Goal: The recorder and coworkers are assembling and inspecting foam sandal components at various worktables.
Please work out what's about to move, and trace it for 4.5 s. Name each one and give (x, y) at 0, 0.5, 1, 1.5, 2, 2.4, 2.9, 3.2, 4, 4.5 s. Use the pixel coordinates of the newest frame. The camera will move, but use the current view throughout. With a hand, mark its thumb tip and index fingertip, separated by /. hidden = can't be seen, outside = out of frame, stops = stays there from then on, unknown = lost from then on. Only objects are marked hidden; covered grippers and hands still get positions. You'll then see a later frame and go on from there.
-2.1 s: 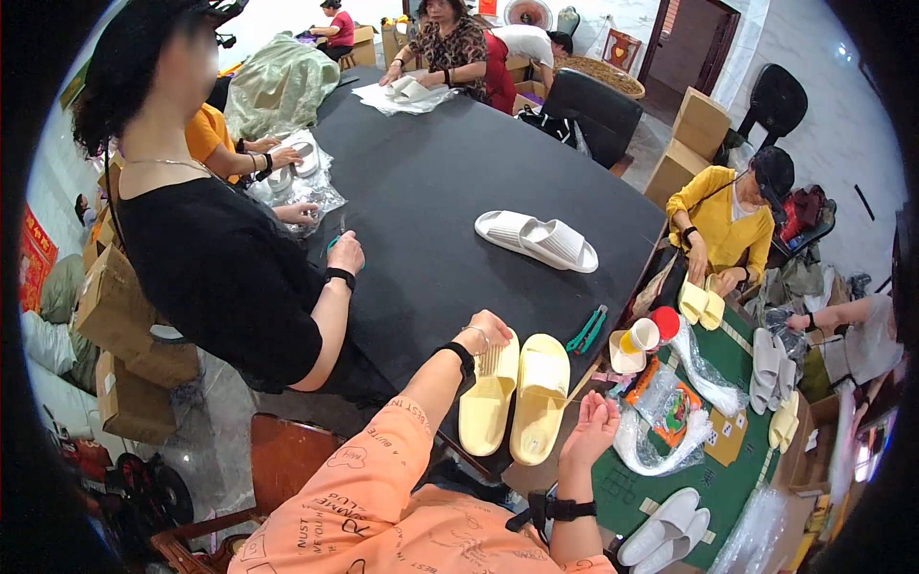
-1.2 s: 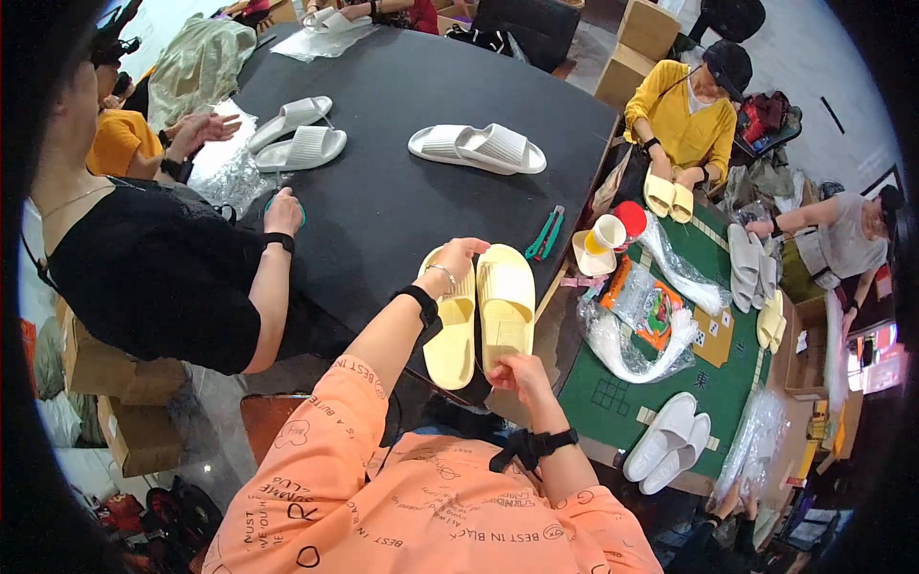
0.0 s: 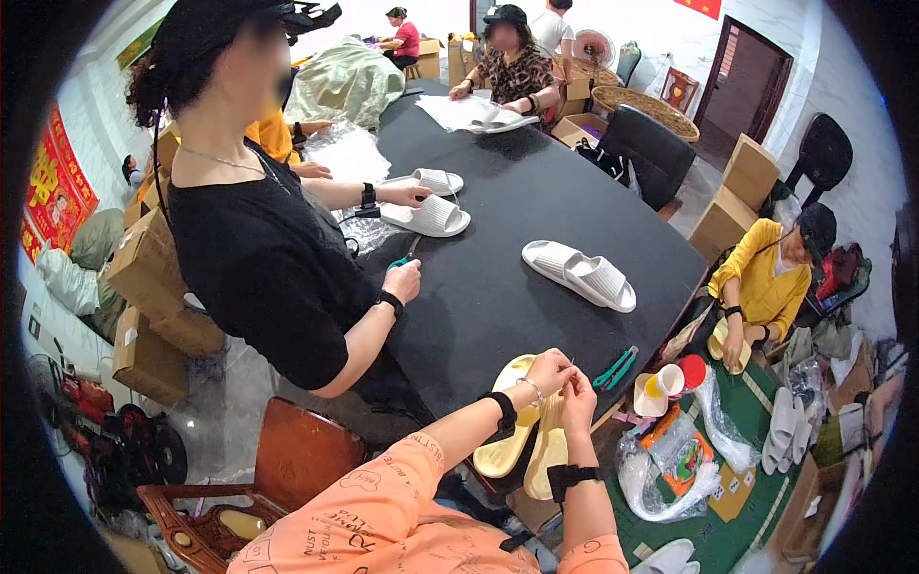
thin plastic tag fastener: (573, 364) (564, 384) (570, 390) (559, 381) (558, 380) (549, 380) stops
left hand: (573, 369)/(568, 370) (577, 379)/(563, 369) (577, 383)/(563, 372) (551, 377)/(552, 382) (551, 375)/(554, 377) (548, 373)/(550, 374) (548, 375)/(551, 376) (550, 377)/(552, 377) stops
right hand: (568, 378)/(568, 370) (558, 391)/(554, 379) (567, 386)/(552, 379) (563, 386)/(564, 379) (563, 386)/(564, 390) (552, 387)/(549, 387) stops

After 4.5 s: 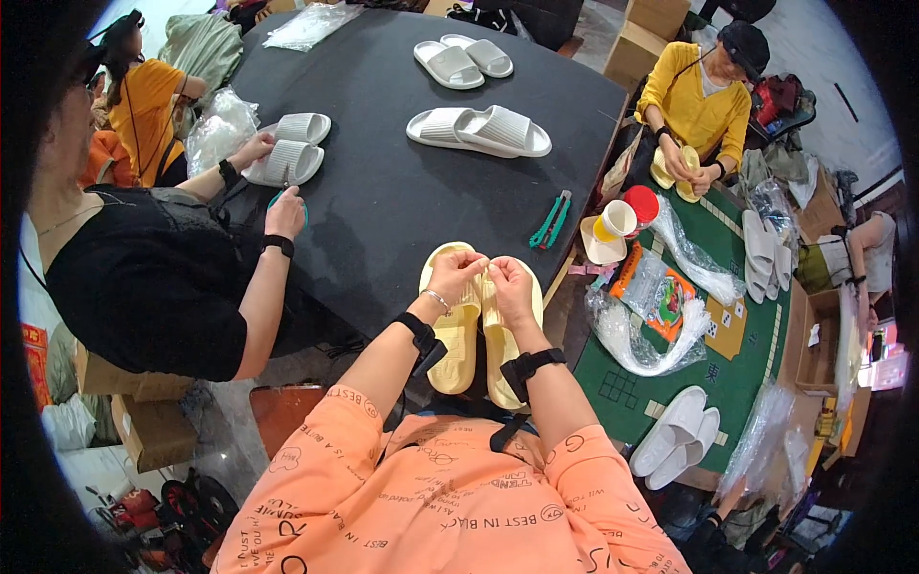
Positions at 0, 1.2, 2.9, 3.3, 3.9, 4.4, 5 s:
yellow foam sandal: (451, 320) (451, 320) (686, 400) stops
yellow foam sandal: (507, 334) (507, 334) (715, 420) stops
white ribbed foam sandal: (495, 132) (495, 132) (495, 132) (495, 132) (516, 134) (496, 141) (492, 268)
white ribbed foam sandal: (449, 128) (449, 128) (449, 128) (449, 128) (463, 129) (445, 136) (509, 188)
left hand: (483, 261)/(485, 260) (497, 262)/(497, 261) (476, 361)/(474, 344) (497, 319)/(496, 306) (502, 138)/(503, 161) (510, 134)/(494, 156) (450, 276)/(474, 255)
right hand: (489, 265)/(489, 267) (506, 266)/(506, 267) (701, 407)/(700, 411) (701, 415)/(699, 405) (667, 461)/(674, 456) (649, 468)/(651, 463) (592, 312)/(598, 281)

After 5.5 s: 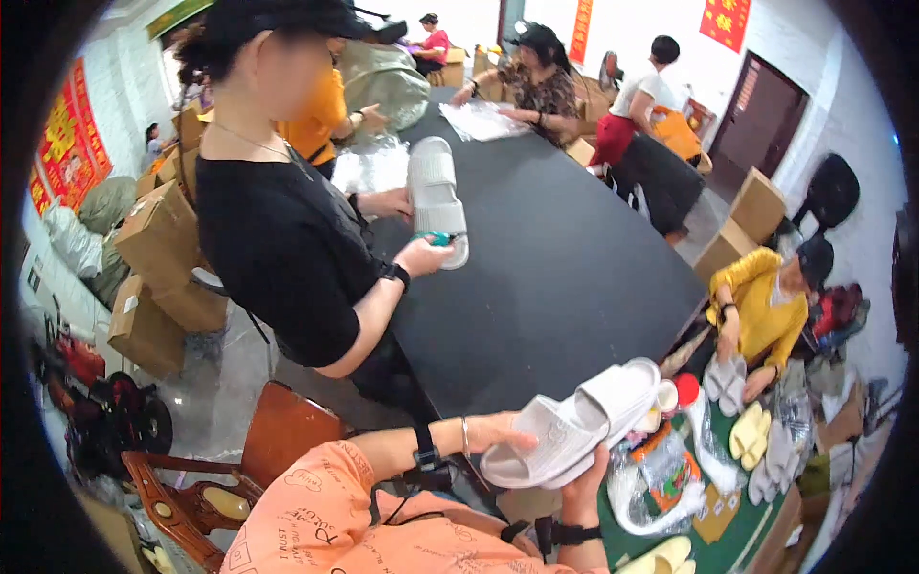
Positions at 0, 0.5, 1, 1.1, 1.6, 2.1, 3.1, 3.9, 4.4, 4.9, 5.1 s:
white ribbed foam sandal: (546, 439) (509, 424) (511, 403) (497, 400) stops
white ribbed foam sandal: (606, 409) (596, 427) (554, 411) (541, 416) stops
thin plastic tag fastener: hidden hidden hidden hidden hidden hidden hidden (696, 513) (659, 510) (591, 498) (553, 462)
left hand: (534, 441)/(550, 431) (495, 403)/(526, 408) (524, 435)/(511, 406) (523, 422)/(505, 393) (504, 409)/(498, 389) (572, 471)/(580, 456) (617, 511)/(620, 506) (601, 525)/(605, 521) (604, 529)/(607, 525) (594, 497)/(590, 495) (547, 462)/(543, 460)
right hand: (608, 444)/(587, 422) (605, 446)/(580, 437) (558, 428)/(573, 419) (540, 431)/(557, 421) (684, 511)/(685, 512) (667, 488)/(662, 492) (683, 497)/(684, 496) (721, 525)/(719, 524) (728, 460)/(722, 458) (590, 498)/(584, 501) (552, 471)/(552, 473)

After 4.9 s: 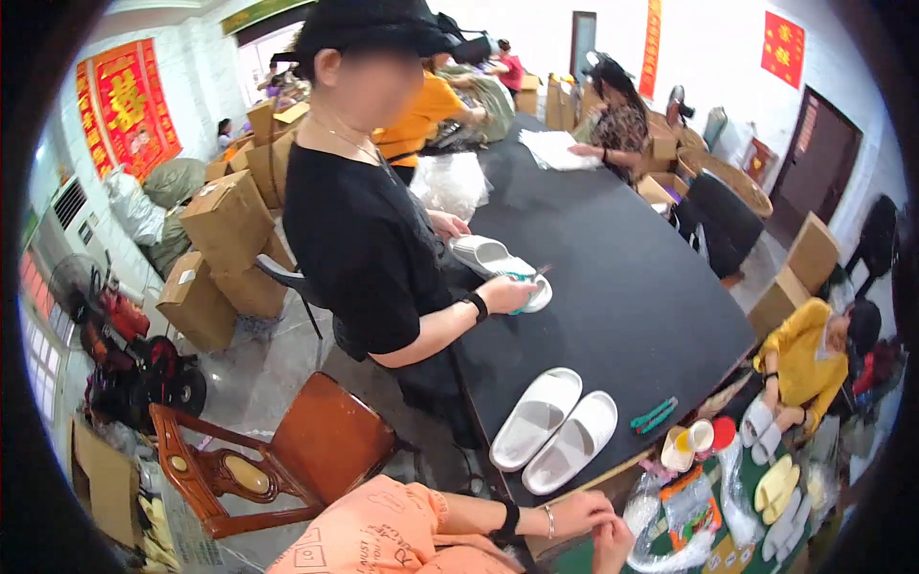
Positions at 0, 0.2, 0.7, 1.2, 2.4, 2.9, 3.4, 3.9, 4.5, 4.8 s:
thin plastic tag fastener: (609, 517) (579, 476) (536, 399) (552, 397) (570, 369) (574, 387) (577, 405) (585, 406) (593, 384) (594, 383)
left hand: (612, 515)/(608, 513) (573, 475)/(570, 473) (559, 364)/(558, 364) (543, 376)/(538, 375) (572, 365)/(571, 366) (586, 386)/(587, 387) (584, 389)/(581, 390) (592, 399)/(589, 399) (594, 386)/(592, 387) (596, 377)/(592, 375)
right hand: (608, 517)/(602, 519) (577, 485)/(576, 487) (529, 418)/(524, 421) (535, 383)/(530, 375) (575, 507)/(580, 507) (574, 451)/(595, 442) (541, 444)/(531, 446) (568, 415)/(564, 414) (591, 391)/(593, 386) (583, 390)/(581, 389)

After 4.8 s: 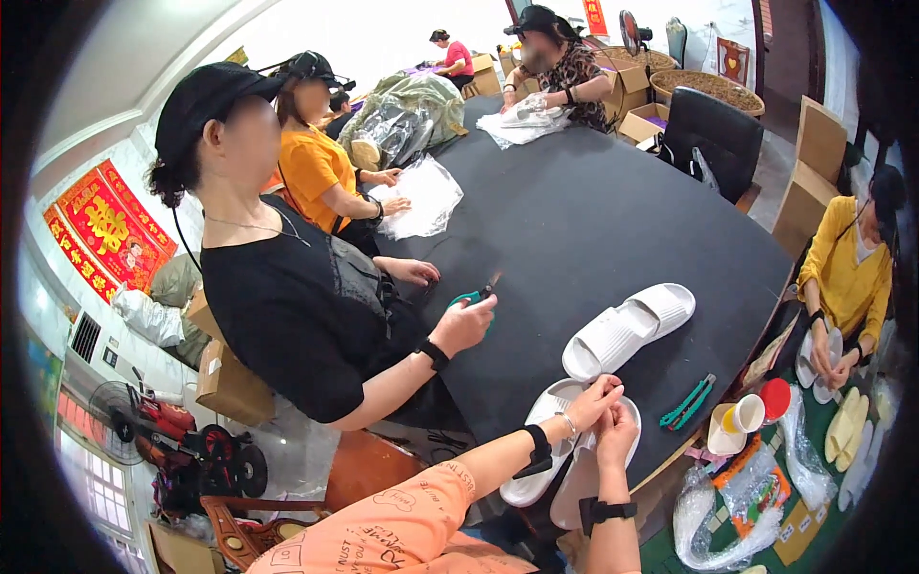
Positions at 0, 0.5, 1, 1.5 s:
left hand: (618, 387)/(617, 383) (614, 392)/(614, 387) (613, 394)/(617, 388) (607, 414)/(609, 413)

